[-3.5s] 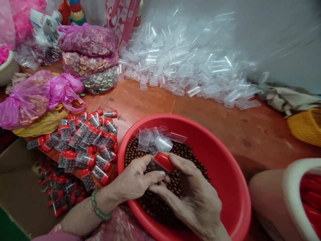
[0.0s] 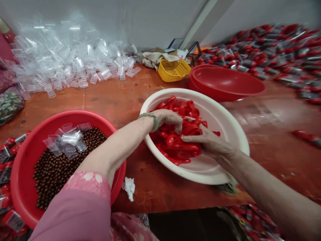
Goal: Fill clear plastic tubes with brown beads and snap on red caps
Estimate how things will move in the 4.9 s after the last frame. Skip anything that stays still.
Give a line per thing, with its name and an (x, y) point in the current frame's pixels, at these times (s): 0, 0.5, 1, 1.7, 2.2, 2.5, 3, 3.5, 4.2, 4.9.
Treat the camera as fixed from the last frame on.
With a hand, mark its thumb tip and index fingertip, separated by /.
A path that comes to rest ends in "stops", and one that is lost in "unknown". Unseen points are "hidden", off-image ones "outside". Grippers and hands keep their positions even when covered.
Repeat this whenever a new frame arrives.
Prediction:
bunch of red caps: (188, 127) (208, 128) (99, 137) (84, 147) (79, 153) (84, 148) (83, 149) (83, 149) (80, 141) (71, 138)
red plastic cap: hidden hidden hidden hidden hidden (94, 111) (94, 111) (109, 109) hidden hidden
left hand: (188, 127)/(187, 129) (190, 116)/(195, 132) (91, 137)/(97, 139) (76, 150)/(82, 144) (71, 154)/(79, 134) (69, 135)/(72, 124) (53, 124)/(53, 121) (58, 126)/(59, 120) (52, 164)/(59, 163) (57, 170)/(60, 170)
right hand: (180, 133)/(176, 123) (189, 126)/(189, 111) unknown

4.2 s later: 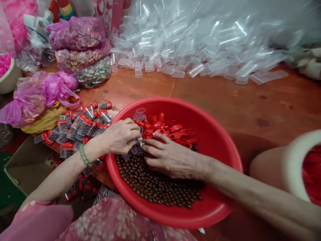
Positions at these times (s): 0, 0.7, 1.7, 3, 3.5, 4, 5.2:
bunch of red caps: (165, 131) (163, 122) (157, 130) stops
clear plastic tube: hidden hidden hidden hidden (137, 159) (144, 166) (142, 165)
left hand: (136, 140)/(139, 141) (135, 148)/(133, 148) (139, 144)/(140, 143) (132, 143)/(134, 135) (131, 143)/(135, 138) (142, 182)/(143, 145) (150, 176)/(147, 170)
right hand: (150, 166)/(148, 164) (166, 145)/(158, 143) (146, 162)/(140, 163) (155, 162)/(149, 165) (138, 173)/(130, 166) (145, 176)/(134, 163) (146, 179)/(143, 163)

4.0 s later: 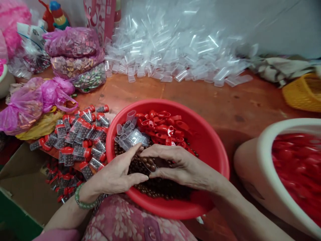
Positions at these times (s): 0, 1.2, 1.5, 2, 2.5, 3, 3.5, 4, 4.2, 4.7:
clear plastic tube: (146, 163) (146, 161) (145, 160) (144, 157) (140, 154) (137, 153) (136, 152) (137, 151) (141, 152) (141, 157)
left hand: (146, 178)/(143, 143) (154, 170)/(150, 166) (152, 169)/(148, 167) (151, 165)/(149, 164) (149, 163)/(149, 158) (148, 161)/(151, 157) (148, 162)/(146, 157) (147, 158)/(148, 154) (151, 160)/(153, 156) (153, 166)/(151, 160)
right hand: (149, 172)/(136, 160) (151, 173)/(147, 158) (147, 170)/(154, 164) (152, 164)/(152, 158) (146, 176)/(143, 144) (146, 172)/(139, 146) (160, 161)/(156, 140) (178, 153)/(175, 148) (166, 153)/(168, 151) (172, 150)/(173, 152)

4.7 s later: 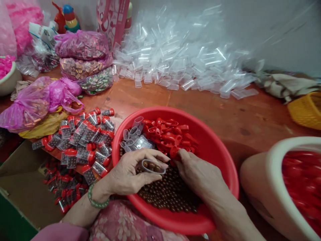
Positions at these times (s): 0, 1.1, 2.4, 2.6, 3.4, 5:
clear plastic tube: (151, 167) (145, 159) (152, 162) (150, 162) (150, 170) (148, 170)
red plastic cap: (175, 153) hidden hidden (185, 170) (158, 166) (151, 159)
left hand: (165, 177)/(163, 171) (161, 168)/(156, 166) (180, 180)/(166, 150) (174, 172)/(170, 157) (189, 198)/(168, 186) (167, 176)/(163, 180)
right hand: (178, 159)/(179, 161) (199, 154)/(202, 147) (169, 181)/(161, 171) (182, 174)/(188, 168) (160, 173)/(159, 170) (147, 177)/(152, 152)

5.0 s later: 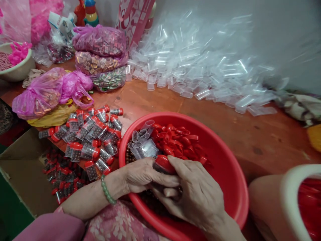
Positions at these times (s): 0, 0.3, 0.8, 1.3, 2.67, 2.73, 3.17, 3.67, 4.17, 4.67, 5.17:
clear plastic tube: (160, 174) (160, 175) (158, 173) (153, 170) (158, 175) (156, 173) (155, 172) (154, 198) (113, 208) (72, 190) hidden
red plastic cap: (164, 163) (166, 161) (160, 162) (159, 158) (165, 167) (161, 163) (159, 161) (158, 188) (119, 201) (67, 189) hidden
left hand: (184, 184)/(175, 187) (168, 156)/(175, 185) (158, 150)/(158, 161) (145, 138)/(166, 172) unknown
right hand: (156, 181)/(167, 156) (157, 178)/(168, 153) (155, 173)/(158, 153) (154, 181)/(158, 154) (163, 175)/(161, 163) (154, 179)/(159, 159) (149, 180)/(157, 154) (163, 202)/(160, 180) (161, 209)/(152, 183) (139, 162)/(139, 156) (148, 163)/(148, 166)

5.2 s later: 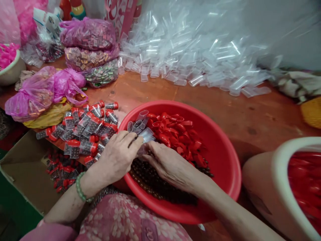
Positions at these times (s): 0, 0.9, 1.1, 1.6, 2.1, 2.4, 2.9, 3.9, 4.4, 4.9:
clear plastic tube: hidden (157, 157) (147, 145) (137, 143) stops
clear plastic tube: (143, 151) (169, 163) (163, 163) (160, 165) (158, 166) (157, 166) (157, 171) (158, 170) (157, 174) (161, 180)
left hand: (136, 152)/(144, 141) (170, 172)/(167, 152) (158, 155)/(156, 138) (141, 165)/(139, 170) (149, 170)/(150, 172) (153, 171)/(156, 170) (166, 186)/(165, 166) (169, 183)/(174, 166) (167, 189)/(174, 179) (173, 196)/(184, 194)
right hand: (143, 152)/(144, 155) (162, 171)/(155, 158) (160, 170)/(155, 156) (183, 168)/(179, 171) (169, 175)/(162, 172) (169, 172)/(164, 167) (148, 157)/(149, 155) (141, 156)/(141, 151) (168, 160)/(161, 156) (162, 191)/(160, 176)

